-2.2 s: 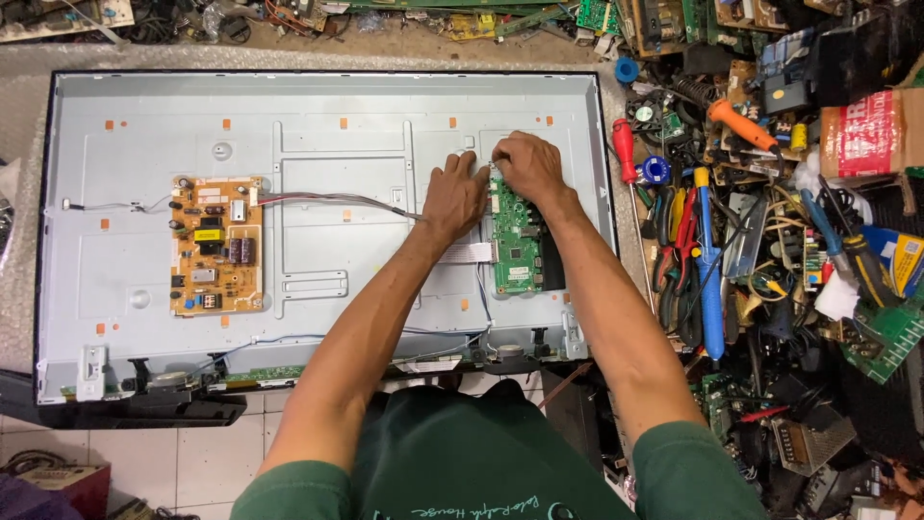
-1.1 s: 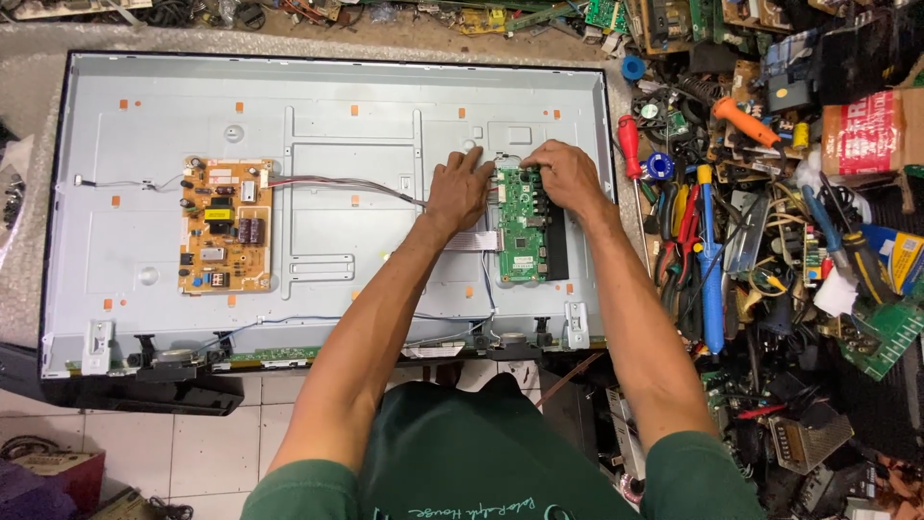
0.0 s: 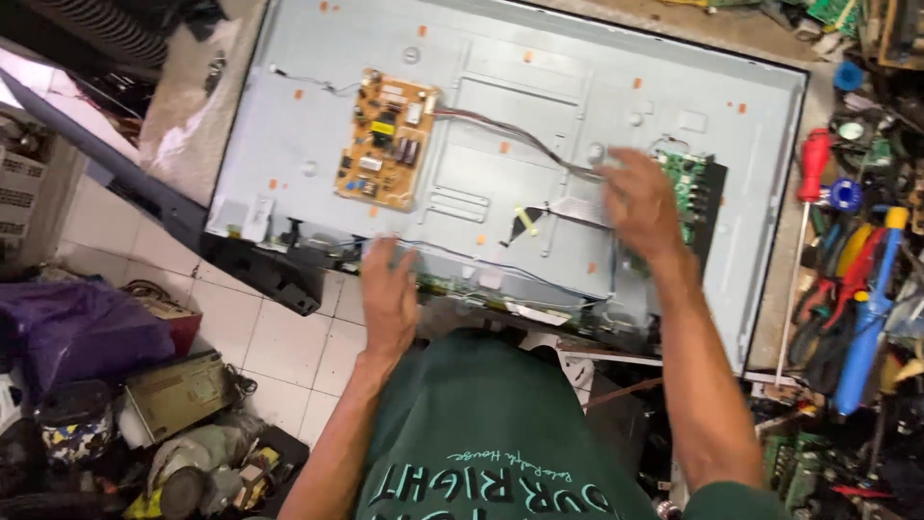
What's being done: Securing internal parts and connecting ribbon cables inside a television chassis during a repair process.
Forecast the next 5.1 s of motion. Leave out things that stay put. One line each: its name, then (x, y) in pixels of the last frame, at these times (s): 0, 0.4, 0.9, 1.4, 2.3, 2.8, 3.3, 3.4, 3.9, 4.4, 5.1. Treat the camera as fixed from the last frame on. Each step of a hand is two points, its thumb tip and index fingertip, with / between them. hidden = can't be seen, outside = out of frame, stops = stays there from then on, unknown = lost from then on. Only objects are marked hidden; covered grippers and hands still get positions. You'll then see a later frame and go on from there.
left hand: (411, 273)/(414, 251) (275, 276)/(257, 255) (261, 263)/(247, 250) (231, 275)/(232, 275) (250, 252)/(233, 236) (236, 220)/(230, 211) (301, 138)/(294, 101) (304, 137)/(302, 106) (322, 101)/(337, 91) (322, 113)/(338, 88) (329, 122)/(337, 95)
right hand: (610, 187)/(595, 172) (388, 260)/(386, 254) (330, 268)/(334, 260) (360, 286)/(357, 280) (443, 327)/(435, 319) (445, 335)/(439, 330) (465, 357)/(462, 349) (466, 359)/(466, 351) (477, 359)/(476, 349) (467, 349)/(466, 340) (425, 118)/(429, 115)

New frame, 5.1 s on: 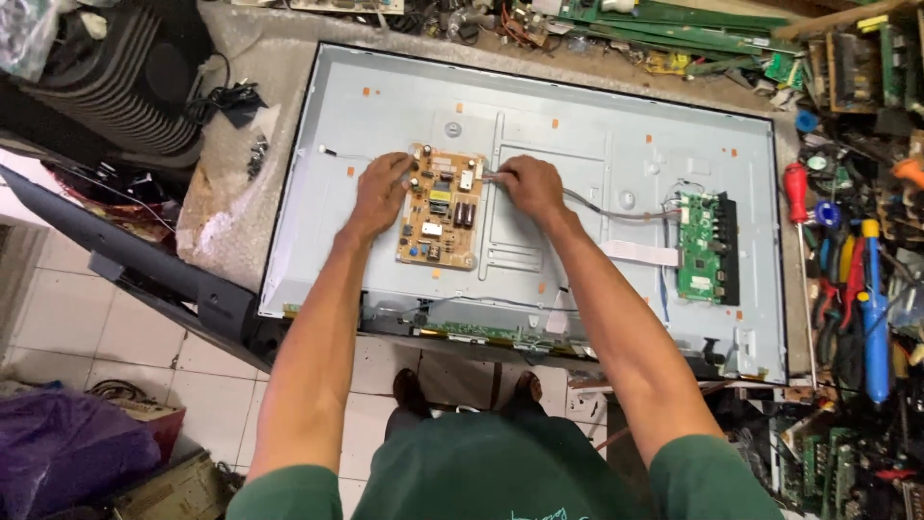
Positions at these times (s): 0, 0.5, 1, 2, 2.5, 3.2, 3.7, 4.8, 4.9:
left hand: (406, 182)/(414, 158) (405, 182)/(414, 157) (404, 182)/(413, 156) (404, 181)/(413, 154) (406, 180)/(412, 154) (390, 266)/(393, 245) (518, 373)/(524, 368) (539, 367)/(548, 331) (537, 368)/(546, 332)
right hand: (497, 172)/(498, 170) (493, 173)/(498, 178) (487, 191)/(474, 175) (490, 176)/(493, 177) (488, 181)/(478, 165) (486, 290)/(487, 268) (594, 358)/(593, 344) (566, 354)/(575, 335) (564, 355)/(575, 336)

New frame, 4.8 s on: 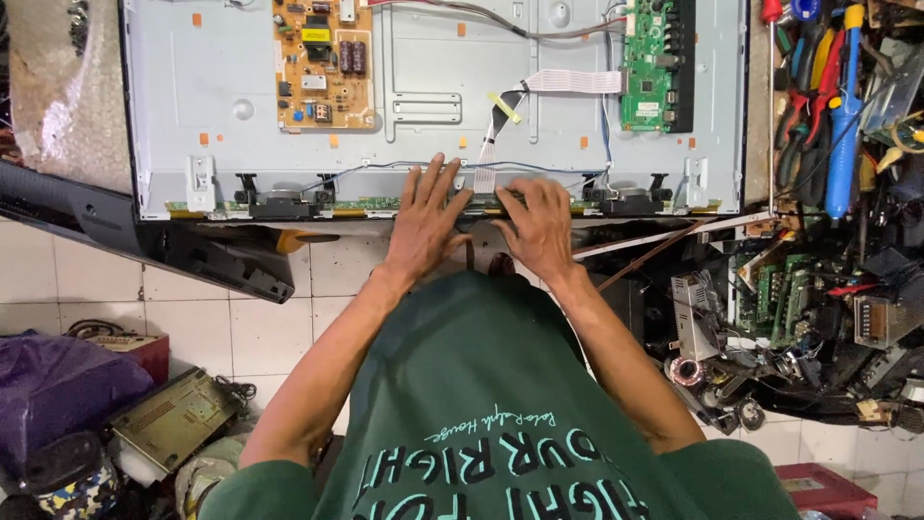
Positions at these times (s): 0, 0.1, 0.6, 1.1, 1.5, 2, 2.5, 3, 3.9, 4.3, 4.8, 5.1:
left hand: (469, 234)/(471, 191) (469, 235)/(470, 193) (480, 241)/(471, 196) (470, 203)/(463, 196) (470, 195)/(465, 191) (471, 200)/(465, 190) (471, 200)/(467, 191) (472, 200)/(467, 192) (470, 198)/(469, 194) (408, 225)/(418, 216) (163, 157)/(147, 139) (63, 37)/(44, 9)
right hand: (495, 214)/(498, 189) (493, 215)/(498, 191) (493, 200)/(498, 194) (495, 197)/(500, 196) (493, 194)/(500, 196) (493, 191)/(499, 197) (613, 161)/(605, 159) (658, 166)/(654, 145) (700, 143)/(711, 130) (694, 107)/(700, 98) (720, 194)/(724, 179) (693, 267)/(697, 261)

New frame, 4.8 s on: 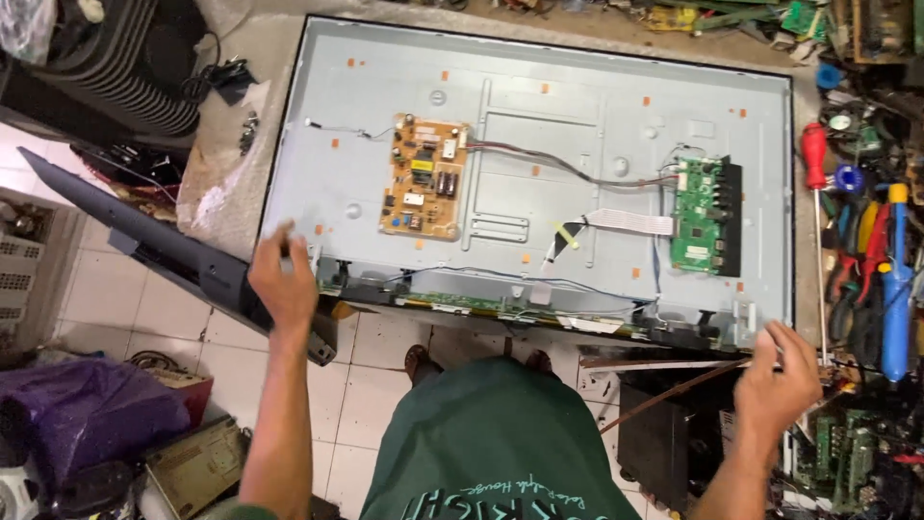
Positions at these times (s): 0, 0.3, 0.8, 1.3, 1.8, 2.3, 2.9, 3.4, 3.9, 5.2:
bundled black power cord: (219, 75) (219, 75) (227, 76) (150, 7) (11, 16) (508, 359) (503, 332) (515, 367) (487, 448) (490, 412)
left hand: (295, 239)/(288, 224) (246, 143)/(241, 125) (235, 95)/(209, 46) (160, 27)/(120, 1) (58, 38)/(27, 22) (497, 381)/(514, 357) (486, 348)/(500, 326) (511, 388)/(510, 369) (493, 436)/(501, 429) (470, 403)/(477, 404)
right hand: (767, 337)/(771, 324) (741, 404)/(745, 398) outside (642, 511)/(643, 512) (608, 386)/(606, 363) (570, 328)/(556, 291) (570, 336)/(564, 327) (528, 363)/(515, 341) (518, 445)/(521, 427) (495, 415)/(487, 391)

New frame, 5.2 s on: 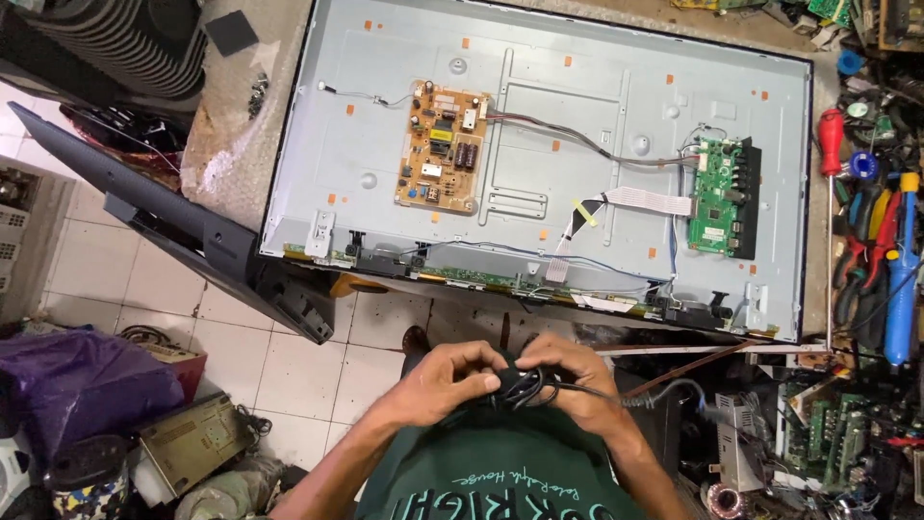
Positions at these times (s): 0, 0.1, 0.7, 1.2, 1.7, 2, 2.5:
bundled black power cord: (520, 387) (527, 393) (541, 371) (550, 372) (569, 367) (573, 364) (563, 301)
left hand: (499, 377)/(504, 379) (504, 385)/(509, 384) (454, 253)/(447, 221) (476, 183)/(411, 133) (395, 99)/(413, 87) (392, 108)/(417, 90) (573, 332)/(586, 274)
right hand: (527, 389)/(517, 366) (539, 382)/(533, 375) (571, 354)/(564, 339) (587, 357)/(579, 342) (605, 357)/(598, 340) (609, 355)/(602, 336) (572, 305)/(566, 272)

